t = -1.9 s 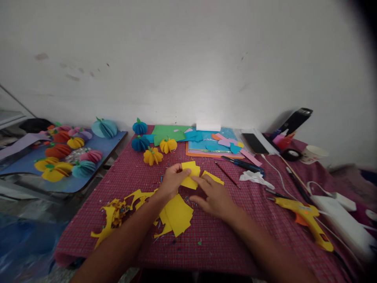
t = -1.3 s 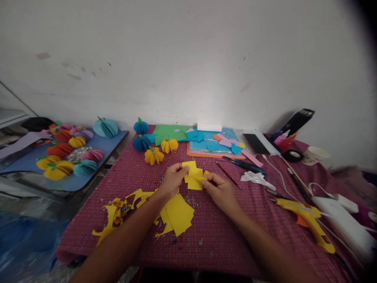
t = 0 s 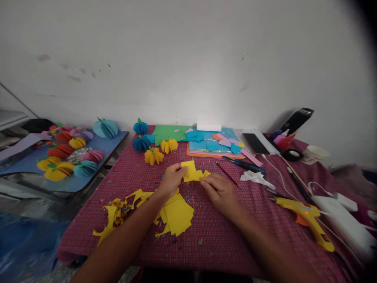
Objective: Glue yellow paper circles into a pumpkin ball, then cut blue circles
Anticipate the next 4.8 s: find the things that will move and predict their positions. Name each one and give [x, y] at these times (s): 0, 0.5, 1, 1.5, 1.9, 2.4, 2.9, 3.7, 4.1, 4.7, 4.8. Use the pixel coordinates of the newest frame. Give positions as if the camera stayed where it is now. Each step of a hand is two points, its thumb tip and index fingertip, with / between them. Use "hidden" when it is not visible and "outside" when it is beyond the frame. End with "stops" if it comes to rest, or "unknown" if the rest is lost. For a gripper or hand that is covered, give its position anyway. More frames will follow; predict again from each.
stack of larger yellow paper rectangles: [178, 215] [178, 215] [178, 215] [178, 215] [178, 215] [176, 221] [177, 218] [187, 200] [184, 198] [191, 194] [191, 194]
small yellow paper piece: [188, 168] [190, 171] [189, 171] [200, 175] hidden hidden hidden hidden hidden hidden hidden
left hand: [190, 167]/[187, 171] [190, 168]/[185, 173] [189, 167]/[186, 172] [186, 163]/[188, 164] [149, 184]/[150, 179] [158, 216]/[160, 195] [166, 212]/[165, 203] [178, 202]/[181, 198] [178, 204]/[180, 192] [183, 197]/[185, 193] [183, 198]/[186, 188]
right hand: [203, 183]/[198, 184] [205, 179]/[209, 189] [197, 201]/[186, 202] [204, 179]/[209, 189] [190, 203]/[192, 207] [183, 235]/[175, 199] [185, 224]/[178, 195] [192, 197]/[191, 199] [193, 206]/[190, 192] [199, 198]/[199, 201] [198, 201]/[199, 200]

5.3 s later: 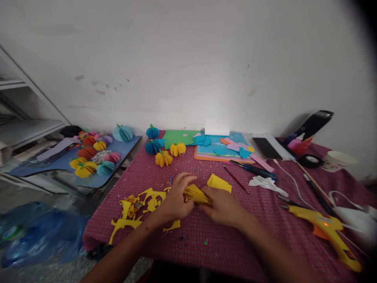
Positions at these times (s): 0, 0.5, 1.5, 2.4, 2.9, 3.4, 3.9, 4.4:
stack of larger yellow paper rectangles: [197, 195] [198, 193] [194, 196] [195, 193] [202, 187] [202, 184] [199, 191] [197, 188]
left hand: [190, 200]/[197, 180] [188, 187]/[195, 185] [158, 154]/[160, 147] [176, 158]/[180, 155] [201, 183]/[204, 180] [199, 181]/[202, 179] [204, 196]/[198, 195] [206, 187]/[196, 188]
right hand: [201, 204]/[201, 199] [203, 198]/[202, 195] [197, 201]/[198, 199] [202, 195]/[202, 199] [204, 186]/[206, 190] [211, 182]/[207, 183] [206, 191]/[199, 191] [195, 207]/[201, 173]

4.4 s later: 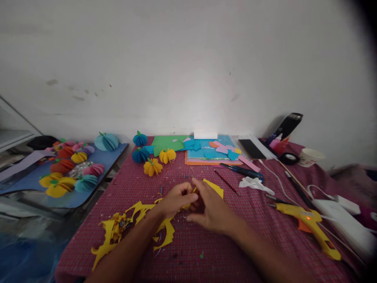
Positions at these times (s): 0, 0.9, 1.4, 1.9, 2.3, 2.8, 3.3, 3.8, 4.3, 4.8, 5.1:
stack of larger yellow paper rectangles: [190, 198] [184, 187] [154, 185] [150, 187] [144, 190] stops
stack of smaller yellow paper rectangles: [214, 188] [214, 188] [214, 188] [207, 193] [207, 194] [210, 190] [202, 190] [206, 189] [209, 190] [213, 198] [211, 195]
left hand: [198, 196]/[189, 197] [188, 190]/[185, 190] [148, 188]/[153, 187] [150, 197]/[151, 187] [175, 184]/[176, 180] [189, 177]/[192, 167] [198, 197]/[202, 182] [197, 194]/[202, 178] [199, 190]/[201, 192] [201, 191]/[202, 197] [198, 187]/[201, 191]
right hand: [188, 219]/[192, 181] [193, 207]/[200, 176] [214, 184]/[208, 175] [214, 195]/[210, 186] [214, 193]/[211, 190] [210, 188]/[210, 187] [209, 197]/[204, 190] [207, 195]/[206, 194] [203, 193]/[208, 198] [204, 194]/[210, 204] [207, 191]/[202, 195]

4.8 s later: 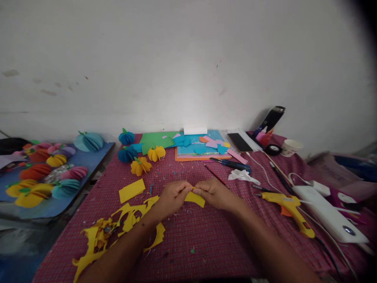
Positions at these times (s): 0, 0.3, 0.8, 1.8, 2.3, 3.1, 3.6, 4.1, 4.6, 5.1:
stack of smaller yellow paper rectangles: [195, 198] [193, 193] [191, 186] [193, 191] stops
left hand: [190, 188]/[192, 193] [187, 184]/[191, 188] [187, 189]/[192, 184] [189, 198]/[193, 194] [190, 198]/[192, 196] stops
right hand: [193, 191]/[199, 199] [196, 187]/[192, 191] [196, 188]/[193, 189] [187, 156]/[185, 150] [187, 155]/[186, 150] [187, 153]/[188, 153] [190, 146]/[191, 149] [191, 148]/[191, 151] [196, 150]/[193, 149] [201, 153]/[201, 150]

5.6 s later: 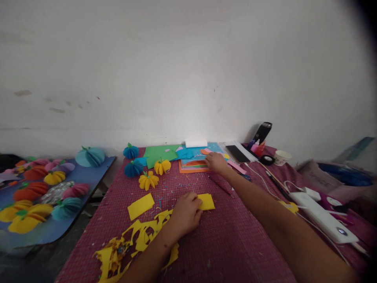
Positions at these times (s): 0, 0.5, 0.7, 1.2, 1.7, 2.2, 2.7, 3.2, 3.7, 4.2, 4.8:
right hand: [206, 160]/[208, 161] [205, 161]/[210, 165] [205, 163]/[209, 166] [206, 165]/[209, 167] [207, 165]/[209, 168] [209, 165]/[209, 165] [210, 165]/[209, 164] [210, 162]/[210, 163] [209, 164]/[211, 166] [209, 165]/[211, 167] [204, 186]/[205, 188]

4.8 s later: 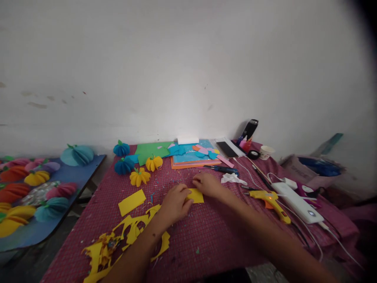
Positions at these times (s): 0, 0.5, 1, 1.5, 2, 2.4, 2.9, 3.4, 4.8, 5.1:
left hand: [191, 200]/[193, 196] [188, 202]/[186, 192] [188, 202]/[191, 194] [185, 195]/[188, 183] [188, 196]/[192, 190] [189, 194]/[192, 194] [191, 194]/[193, 196] [192, 195]/[193, 198] [191, 198]/[191, 203] [191, 196]/[190, 203]
right hand: [195, 181]/[195, 183] [198, 197]/[195, 192] [199, 196]/[199, 195] [200, 195]/[199, 192] [198, 194]/[196, 193] [197, 193]/[197, 195] [195, 195]/[191, 198] [195, 195]/[193, 200] [196, 197]/[193, 202] [197, 196]/[196, 200]

